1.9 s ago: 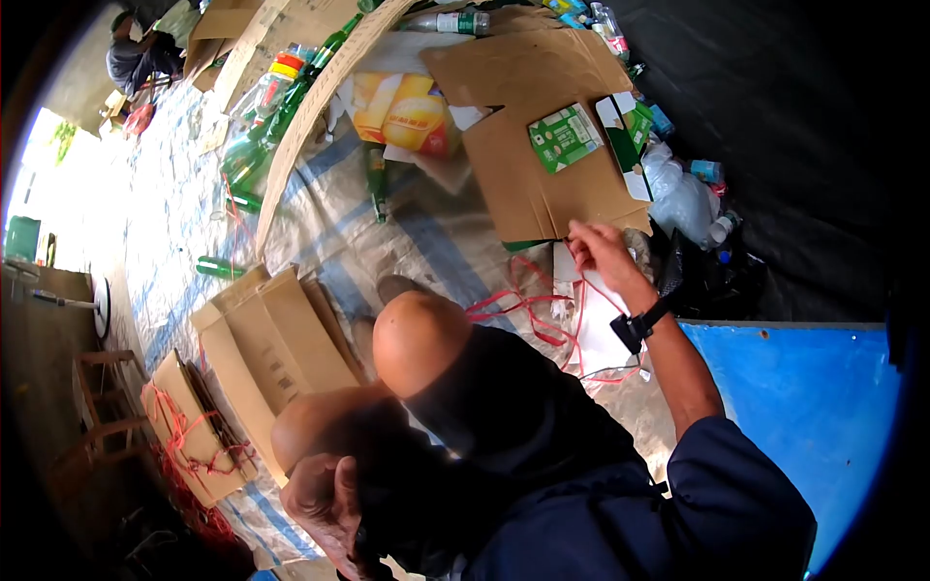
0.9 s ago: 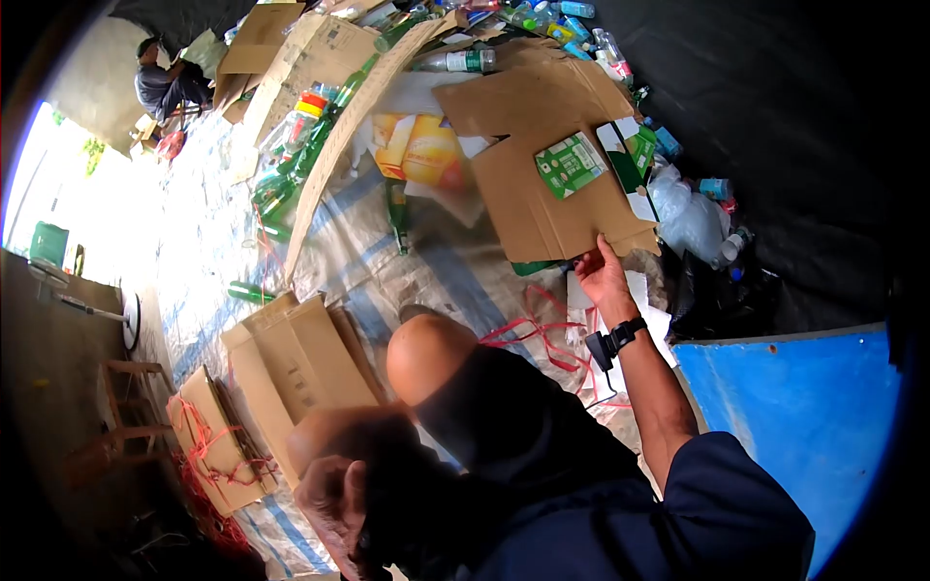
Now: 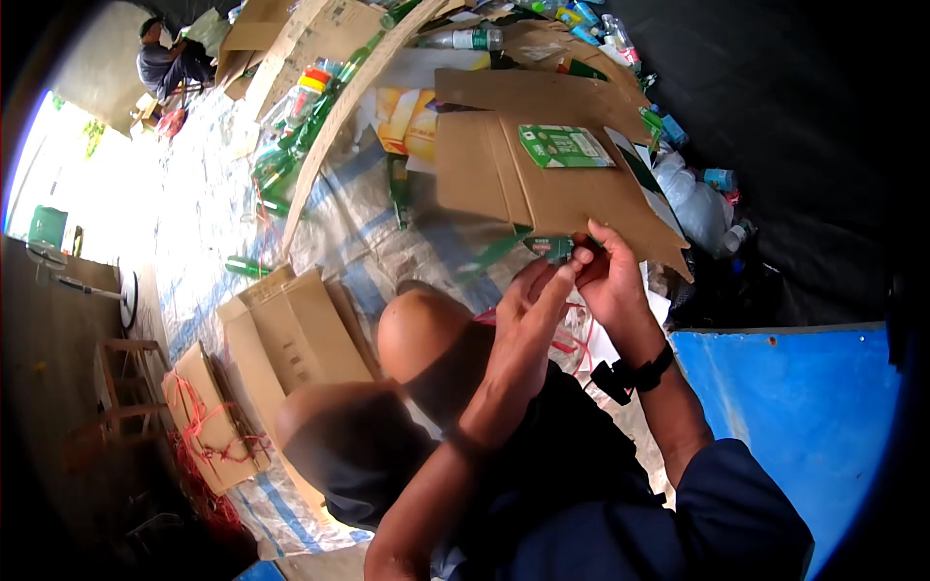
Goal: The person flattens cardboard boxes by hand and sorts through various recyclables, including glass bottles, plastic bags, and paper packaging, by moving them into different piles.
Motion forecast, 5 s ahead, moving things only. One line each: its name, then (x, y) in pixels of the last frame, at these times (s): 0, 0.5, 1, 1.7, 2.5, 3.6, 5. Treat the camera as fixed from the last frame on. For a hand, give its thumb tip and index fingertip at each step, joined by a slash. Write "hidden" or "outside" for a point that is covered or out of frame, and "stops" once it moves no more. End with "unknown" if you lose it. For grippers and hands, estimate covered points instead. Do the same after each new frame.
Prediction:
large flattened brown cardboard box: (549, 167) (538, 173) (541, 167) (532, 174) (532, 164) (555, 115) (536, 213)
small flattened green carton: (565, 147) (558, 153) (561, 147) (553, 157) (542, 204) (513, 89) (506, 199)
left hand: (563, 266)/(570, 260) (553, 209)/(573, 245) (553, 210)/(557, 206) (548, 223)/(554, 220) (546, 212)/(548, 211) (506, 98)/(510, 100) (489, 218)/(485, 200)
right hand: (596, 218)/(591, 227) (590, 237)/(580, 250) (606, 343)/(604, 345) (563, 174)/(552, 124) (570, 215)/(555, 174) (605, 210)/(604, 211) (651, 291)/(632, 261)

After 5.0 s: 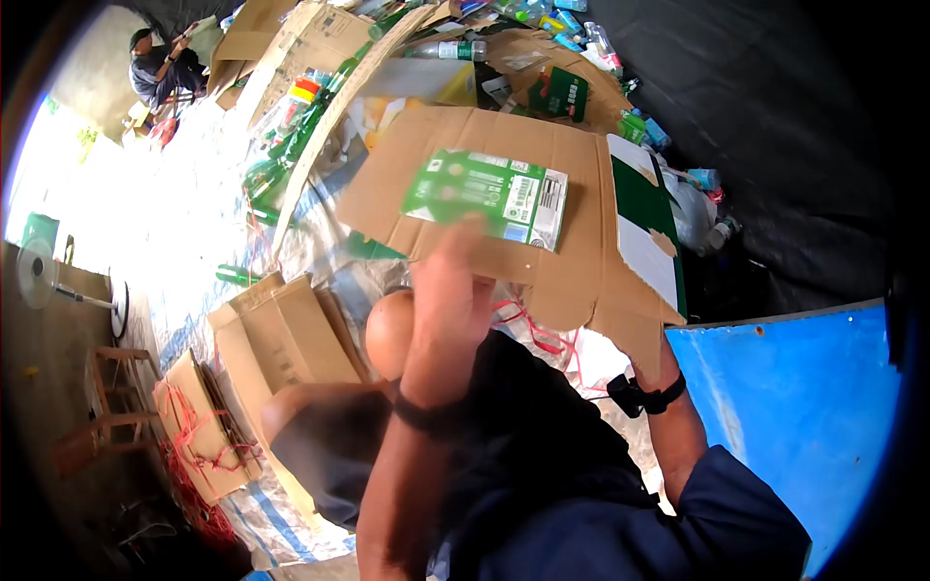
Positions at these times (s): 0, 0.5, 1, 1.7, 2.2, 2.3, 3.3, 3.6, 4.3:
large flattened brown cardboard box: (516, 211) (445, 215) (235, 371) (284, 404) (306, 415) (309, 415) (305, 403) (298, 395) (286, 389)
small flattened green carton: (487, 198) (389, 201) (93, 381) (278, 464) (304, 475) (307, 474) (304, 461) (297, 451) (286, 444)
left hand: (469, 212)/(466, 197) (335, 242)/(342, 205) (87, 441)/(83, 398) (277, 478)/(278, 468) (302, 483)/(305, 482) (303, 483)/(305, 483) (300, 471)/(302, 472) (292, 461)/(295, 461) (285, 450)/(298, 456)
right hand: (631, 282)/(612, 254) (618, 282)/(599, 254) (498, 305)/(487, 282) (459, 279)/(460, 275) (470, 265)/(473, 269) (469, 262)/(473, 266) (453, 257)/(465, 274) (458, 253)/(472, 271) (448, 250)/(464, 272)

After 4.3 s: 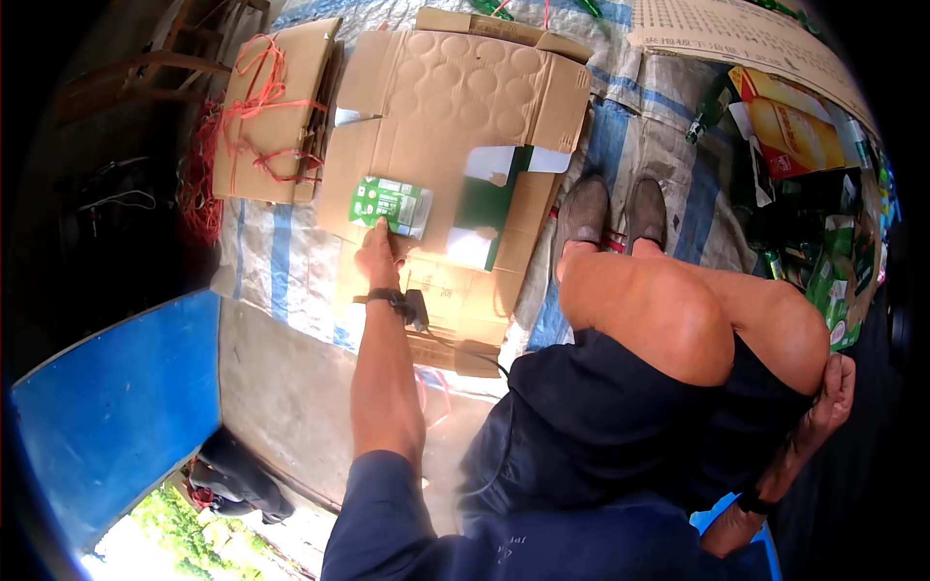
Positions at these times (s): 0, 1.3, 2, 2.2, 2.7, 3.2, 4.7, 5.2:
large flattened brown cardboard box: (448, 148) (468, 127) stops
small flattened green carton: (391, 206) (405, 225) (411, 221) (407, 224) (402, 225) (401, 227) (464, 255) (464, 255)
left hand: (384, 214)/(390, 229) (440, 226)/(420, 203) (439, 221)/(426, 204) (432, 213)/(426, 196) (431, 220)/(420, 205) (431, 229)/(423, 211) (646, 404)/(620, 354) (670, 401)/(651, 352)
right hand: (836, 353)/(826, 378) (837, 356)/(826, 374) (838, 347)/(825, 361) (824, 349)/(820, 361) (814, 369)/(813, 376) (808, 397)/(815, 386) (829, 344)/(824, 346) (819, 337)/(818, 335)

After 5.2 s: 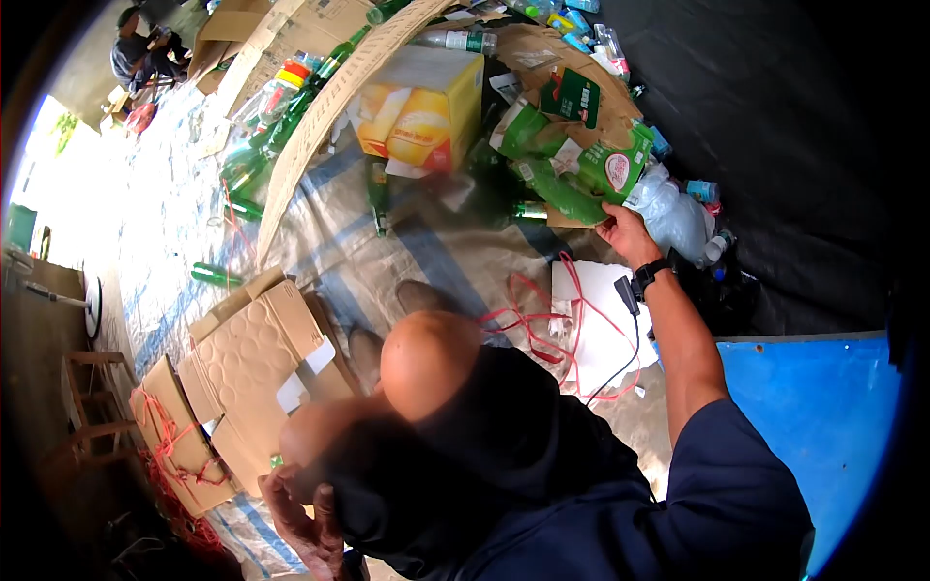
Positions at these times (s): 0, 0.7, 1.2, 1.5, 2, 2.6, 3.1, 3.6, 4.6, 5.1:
green Milky Drink box: (574, 163) (583, 193) (577, 224) (565, 249) (507, 247) (223, 526) (245, 485) (283, 464) (286, 465) (265, 476)
left hand: (327, 480)/(297, 467) (333, 482)/(297, 468) (337, 484)/(305, 470) (336, 480)/(308, 467) (363, 533)/(317, 450) (252, 550)/(250, 505) (284, 525)/(280, 513) (320, 503)/(319, 497) (334, 511)/(326, 520) (299, 447)/(262, 454)
right hand: (604, 198)/(604, 197) (614, 243)/(610, 240) (632, 267)/(623, 262) (634, 294)/(622, 286) (660, 333)/(627, 303) (351, 531)/(341, 423) (376, 481)/(364, 434) (385, 483)/(386, 442) (398, 481)/(396, 436) (453, 375)/(441, 358)

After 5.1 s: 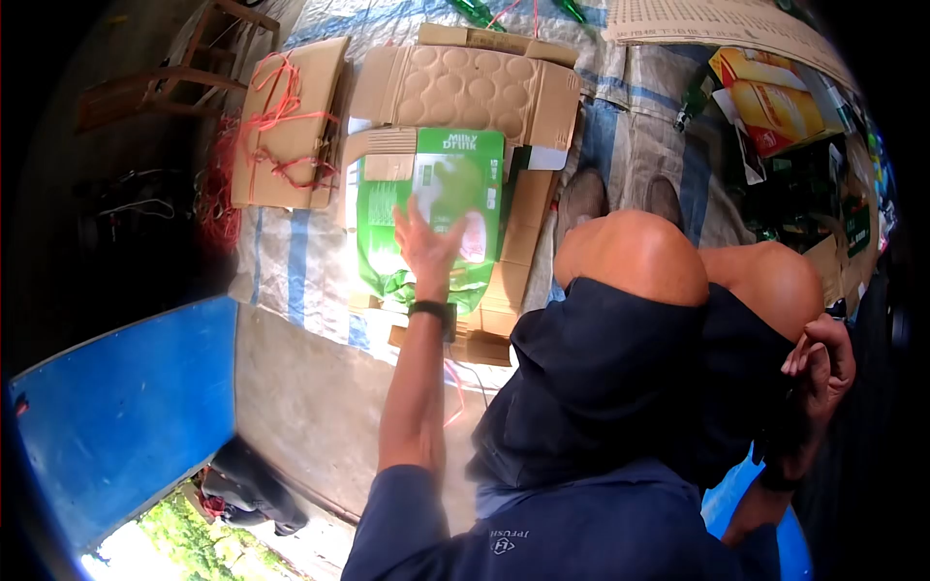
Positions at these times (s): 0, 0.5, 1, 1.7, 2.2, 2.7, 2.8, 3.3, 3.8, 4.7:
green Milky Drink box: (427, 218) (432, 211) (434, 210) (429, 196) stops
torn dark green and brown beer box: (852, 240) (852, 240) (852, 240) (852, 240) (852, 240) (852, 240) (852, 240) (852, 223) (848, 220) (862, 245)
left hand: (464, 217)/(412, 190) (474, 212)/(437, 184) (477, 214)/(440, 184) (474, 220)/(445, 187) (482, 209)/(452, 185) (670, 243)/(614, 216) (752, 243)/(694, 209) unknown
right hand: (815, 342)/(809, 318) (824, 346)/(815, 326) (822, 367)/(817, 331) (804, 337)/(810, 324) (813, 363)/(813, 341) (844, 283)/(838, 278) (843, 275)/(839, 272) (853, 234)/(852, 256) (840, 222)/(846, 244) (875, 263)/(871, 266)

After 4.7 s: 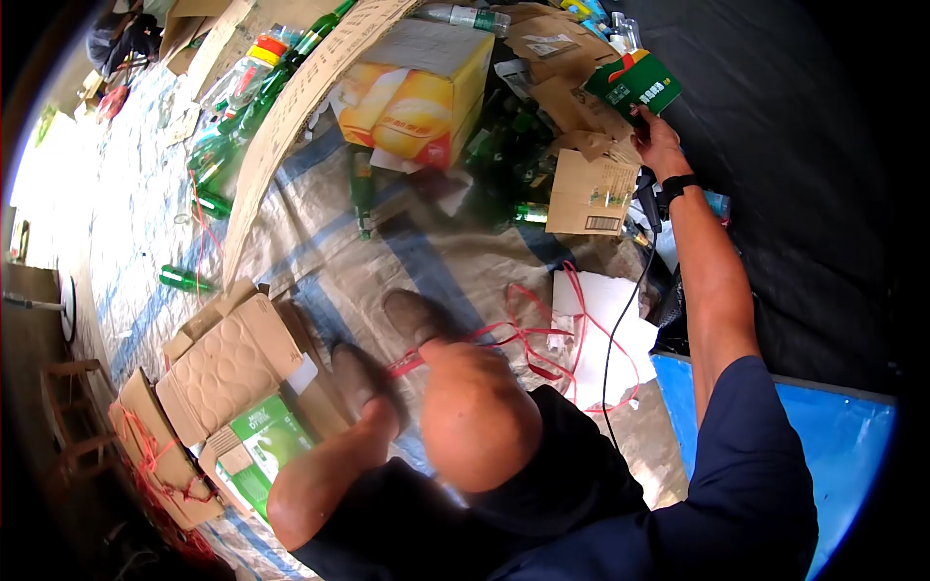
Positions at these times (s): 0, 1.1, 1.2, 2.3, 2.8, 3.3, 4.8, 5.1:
torn dark green and brown beer box: (613, 102) (614, 99) (621, 102) (591, 195) (462, 312) (288, 506) (156, 529) (177, 529)
left hand: (580, 381)/(440, 464) (404, 460)/(372, 432) (366, 476)/(341, 460) (279, 505)/(255, 482) outside/(366, 576) outside/(347, 556) (197, 575)/(180, 552) (188, 540)/(181, 518)
right hand: (640, 100)/(639, 107) (650, 104)/(651, 104) (660, 112)/(661, 112) (691, 213)/(673, 201) (667, 303)/(624, 241) (393, 554)/(359, 489) (431, 488)/(408, 470) (443, 468)/(434, 445)

